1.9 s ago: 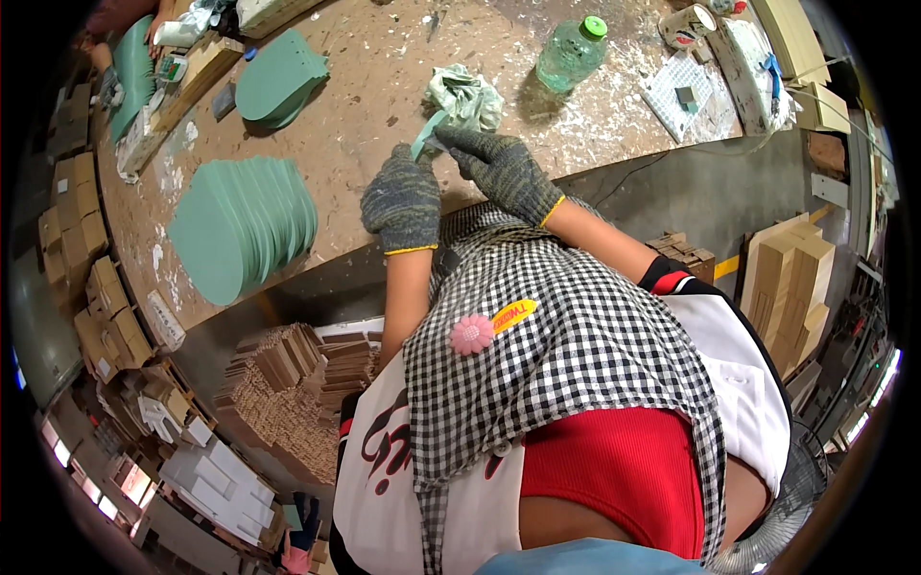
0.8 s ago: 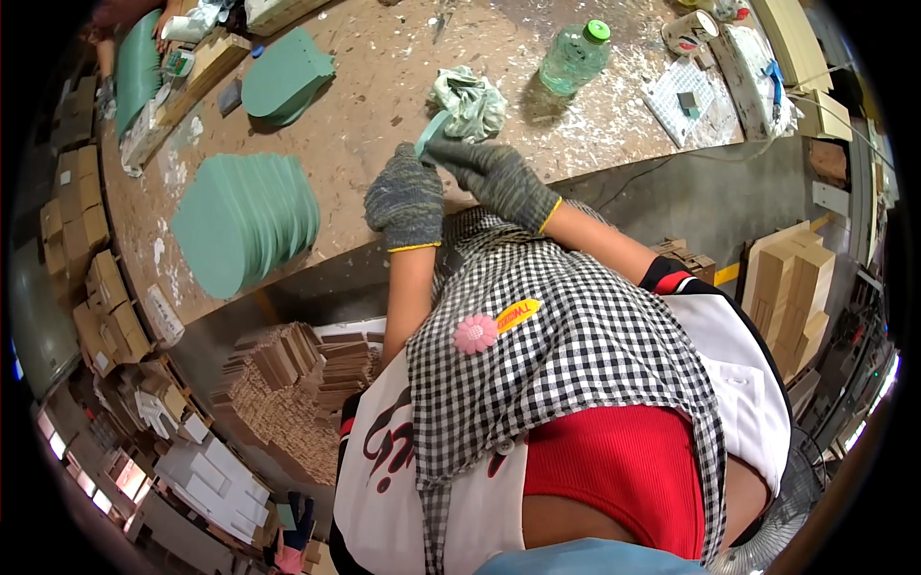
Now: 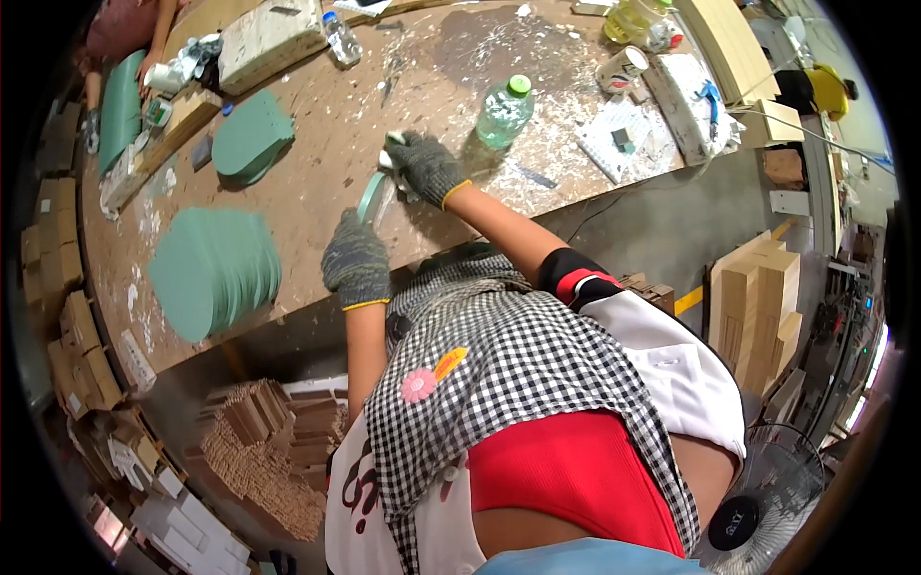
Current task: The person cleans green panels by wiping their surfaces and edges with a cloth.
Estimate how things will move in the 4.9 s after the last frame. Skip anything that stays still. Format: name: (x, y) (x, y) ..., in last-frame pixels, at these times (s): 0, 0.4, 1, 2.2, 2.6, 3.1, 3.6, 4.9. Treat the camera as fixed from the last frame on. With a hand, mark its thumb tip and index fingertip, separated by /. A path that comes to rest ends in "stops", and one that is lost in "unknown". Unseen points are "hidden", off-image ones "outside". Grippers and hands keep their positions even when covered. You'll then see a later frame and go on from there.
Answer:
green rounded panel: (370, 198) (366, 195) (370, 192) (357, 211) (360, 213) (365, 200) (370, 216) (346, 224)
crumpled pale cloth: (393, 158) (519, 82) (519, 85) (567, 141) (515, 87) (354, 195) (354, 206) (345, 204)
green plastic bottle with green cap: (504, 115) (501, 115) (502, 116) (540, 98) (498, 111) stops
left hand: (363, 228)/(349, 219) (358, 223)/(344, 214) (364, 223)/(350, 209) (357, 226)/(339, 221) (368, 230)/(353, 219) (379, 225)/(357, 213) (381, 227)/(361, 216) (358, 238)/(333, 237)
right hand: (393, 166)/(389, 152) (512, 97)/(508, 70) (516, 98)/(517, 67) (562, 113)/(561, 105) (510, 92)/(521, 60) (376, 205)/(347, 172) (383, 210)/(348, 182) (326, 181)/(328, 176)

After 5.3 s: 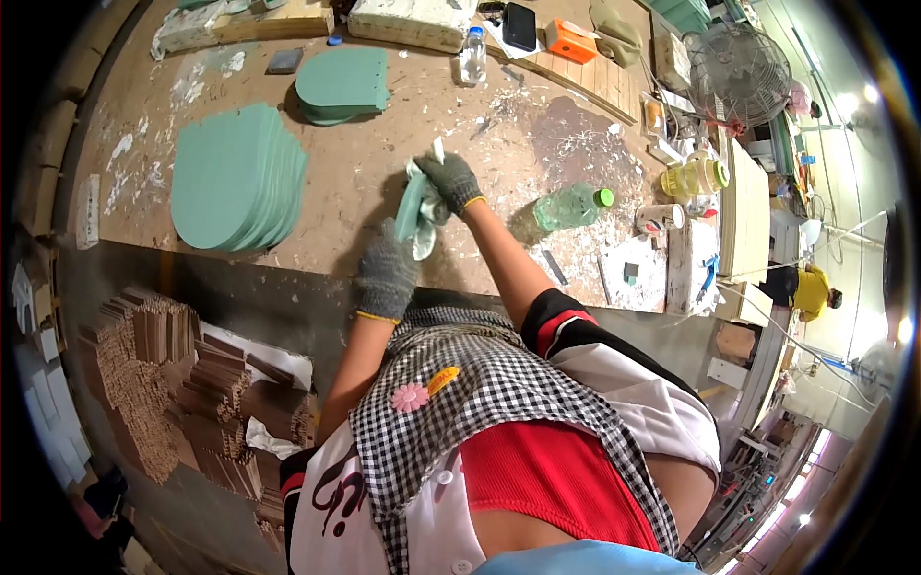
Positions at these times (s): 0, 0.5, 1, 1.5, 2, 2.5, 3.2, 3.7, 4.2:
green rounded panel: (410, 207) (411, 205) (417, 207) (424, 209) (410, 213) (417, 206) (409, 208) (400, 195) (441, 228)
crumpled pale cloth: (430, 206) (450, 160) (428, 193) (449, 190) (442, 169) (481, 174) (447, 176) (431, 229) (499, 207)
left hand: (411, 240)/(393, 227) (413, 220)/(403, 203) (425, 223)/(420, 208) (429, 223)/(416, 209) (415, 239)/(401, 229) (415, 239)/(401, 221) (395, 247)/(384, 233) (415, 232)/(399, 210) (434, 246)/(423, 228)
right hand: (413, 164)/(419, 173) (431, 150)/(435, 141) (411, 194)/(405, 186) (443, 152)/(438, 163) (426, 171)/(419, 157) (481, 145)/(474, 156) (452, 164)/(448, 156) (421, 246)/(424, 210) (485, 202)/(498, 175)

